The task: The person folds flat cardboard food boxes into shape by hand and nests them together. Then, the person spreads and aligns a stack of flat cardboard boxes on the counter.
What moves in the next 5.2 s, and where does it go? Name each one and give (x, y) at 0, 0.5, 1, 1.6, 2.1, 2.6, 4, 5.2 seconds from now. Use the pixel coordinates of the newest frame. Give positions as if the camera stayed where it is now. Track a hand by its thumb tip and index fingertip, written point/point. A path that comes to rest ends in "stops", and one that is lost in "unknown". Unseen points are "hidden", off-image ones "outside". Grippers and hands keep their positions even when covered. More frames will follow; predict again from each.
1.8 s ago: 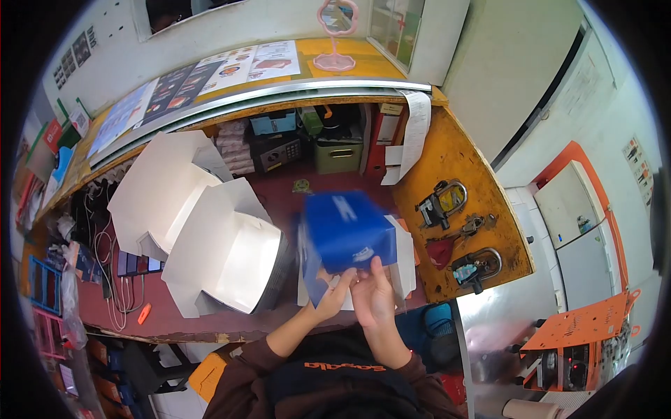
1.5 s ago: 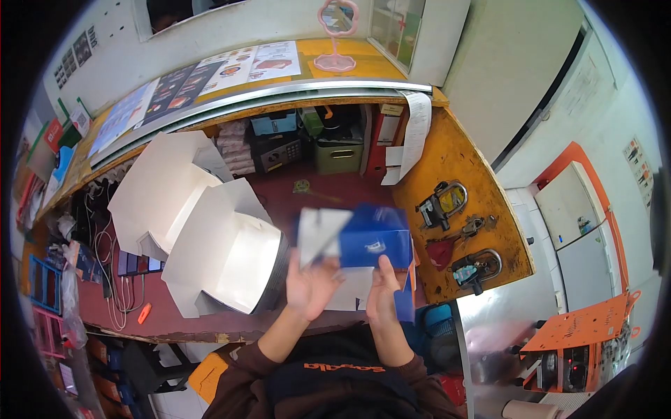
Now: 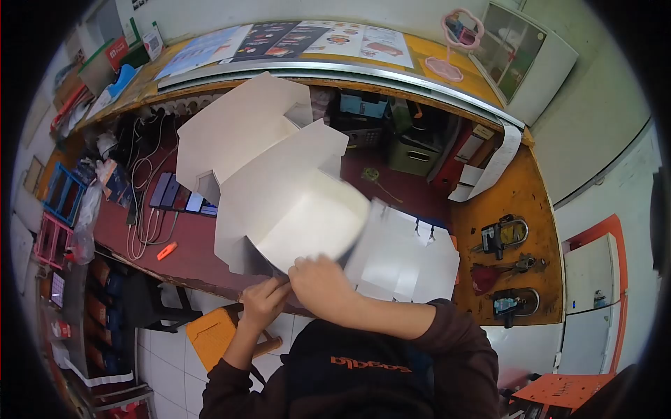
blue and orange cardboard food box: (404, 257) (404, 257) (404, 257) (406, 253) (437, 207) (456, 247) (476, 266) (494, 293)
left hand: (285, 290)/(284, 288) (283, 290)/(282, 283) (273, 276)/(267, 270) (385, 292)/(388, 284) (387, 246)/(392, 249) (449, 288)/(454, 272) (430, 268)/(435, 245) (437, 313)/(436, 305)
right hand: (299, 287)/(303, 281) (279, 278)/(280, 274) (284, 265)/(285, 250) (385, 305)/(380, 303) (384, 297)/(370, 297) (472, 306)/(478, 310) (464, 313)/(491, 302) (470, 312)/(487, 299)

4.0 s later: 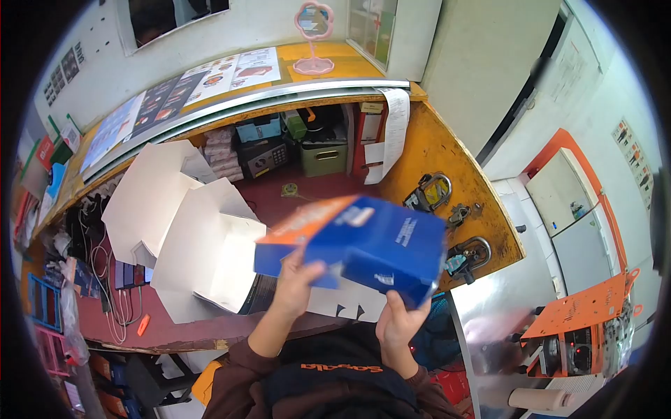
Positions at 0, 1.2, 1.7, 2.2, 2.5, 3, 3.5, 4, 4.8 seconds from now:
blue and orange cardboard food box: (362, 246) (395, 265) (353, 213) (335, 210) (334, 247) (351, 257) (345, 272) (187, 260) (202, 251)
left hand: (323, 262)/(326, 239) (345, 303)/(343, 296) (310, 256)/(315, 248) (327, 276)/(326, 271) (345, 281)/(341, 270) (324, 277)/(330, 280) (298, 294)/(286, 266) (228, 329)/(220, 324) (224, 324)/(223, 318)
right hand: (384, 293)/(415, 272) (388, 291)/(405, 271) (424, 277)/(418, 260) (415, 264)/(408, 251) (378, 270)/(385, 273) (357, 280)/(374, 256) (320, 310)/(319, 291) (218, 341)/(223, 330) (211, 311)/(213, 308)

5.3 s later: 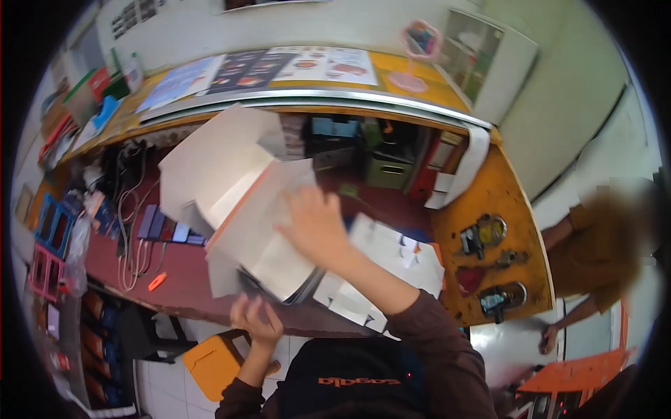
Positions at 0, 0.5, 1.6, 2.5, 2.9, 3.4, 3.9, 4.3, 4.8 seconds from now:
blue and orange cardboard food box: (390, 267) (399, 266) (433, 248) (475, 289) (456, 281) (444, 274) (425, 265) (446, 276) (455, 314)
left hand: (271, 304)/(266, 302) (366, 310)/(372, 300) (376, 283)/(378, 269) (419, 310)/(420, 282) (367, 284)/(379, 269) (397, 302)/(402, 293) (400, 296)/(398, 310) (358, 276)/(382, 267) (375, 299)/(373, 269)
right hand: (281, 231)/(291, 205) (367, 311)/(375, 292) (411, 331)/(402, 319) (424, 338)/(465, 321) (443, 316)/(466, 298) (440, 313)/(468, 296) (409, 305)/(429, 287) (387, 316)/(390, 306) (471, 321)/(456, 306)

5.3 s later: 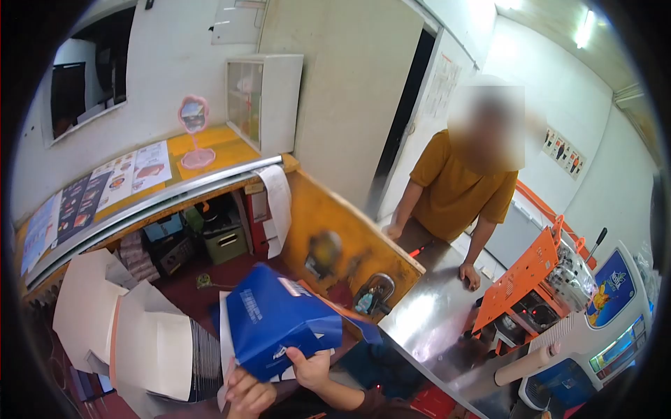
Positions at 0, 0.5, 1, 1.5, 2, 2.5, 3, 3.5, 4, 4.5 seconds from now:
blue and orange cardboard food box: (283, 319) (249, 297) (265, 310) (271, 326) (166, 342) (147, 342) (160, 335) (161, 347) (163, 353) (165, 356)
left hand: (216, 371)/(244, 376) (248, 346)/(244, 342) (228, 340)/(241, 334) (267, 369)/(263, 373) (205, 412)/(181, 398) (181, 411)/(180, 409) (175, 407)/(166, 396) (193, 399)/(166, 393) (207, 387)/(198, 397) unknown
right hand: (291, 343)/(296, 329) (313, 315)/(306, 309) (281, 326)/(284, 311) (270, 335)/(272, 319) (210, 411)/(206, 405) (175, 405)/(179, 396) (166, 401)/(163, 395) (143, 336)/(147, 320) (152, 304)/(159, 298) outside

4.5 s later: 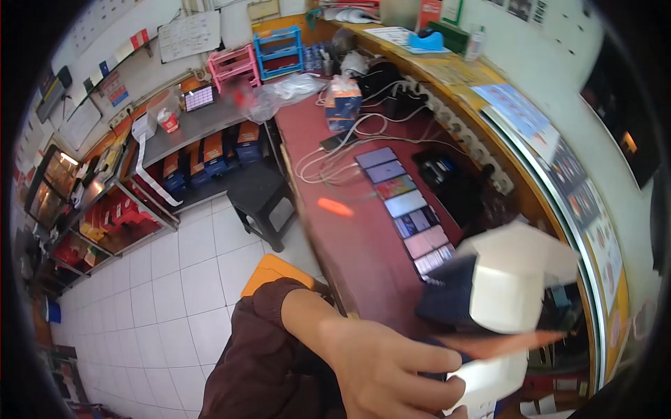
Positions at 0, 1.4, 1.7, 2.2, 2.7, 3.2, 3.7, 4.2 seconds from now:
dark smartphone: (338, 141) (338, 141) (332, 139) (334, 203) outside hidden outside hidden
left hand: (423, 385)/(429, 377) (324, 141)/(316, 127) (327, 148)/(319, 133) (322, 200)/(315, 202) outside/(420, 410) outside/(444, 416) outside outside
right hand: (356, 371)/(355, 362) (360, 253)/(357, 256) (361, 256)/(358, 260) (355, 296)/(362, 287) outside outside outside outside

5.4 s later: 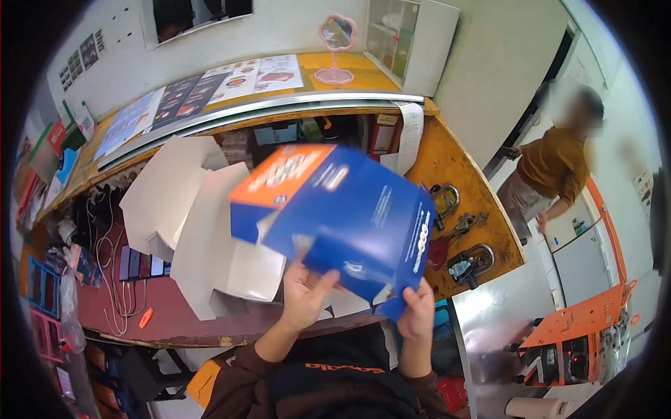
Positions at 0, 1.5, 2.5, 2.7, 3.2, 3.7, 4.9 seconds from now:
blue and orange cardboard food box: (346, 220) (361, 273) (361, 215) (361, 248) (366, 248) (376, 267) (245, 237)
left hand: (329, 268)/(322, 244) (292, 270)/(312, 252) (328, 283)/(325, 269) (334, 286)/(328, 266) (310, 257)/(334, 258) (337, 293)/(316, 268) (252, 316)/(252, 312)
right hand: (412, 293)/(399, 274) (445, 285)/(422, 270) (396, 284)/(414, 272) (386, 288)/(403, 278) (383, 269)/(397, 252) (354, 277)/(364, 259) (251, 305)/(251, 293)

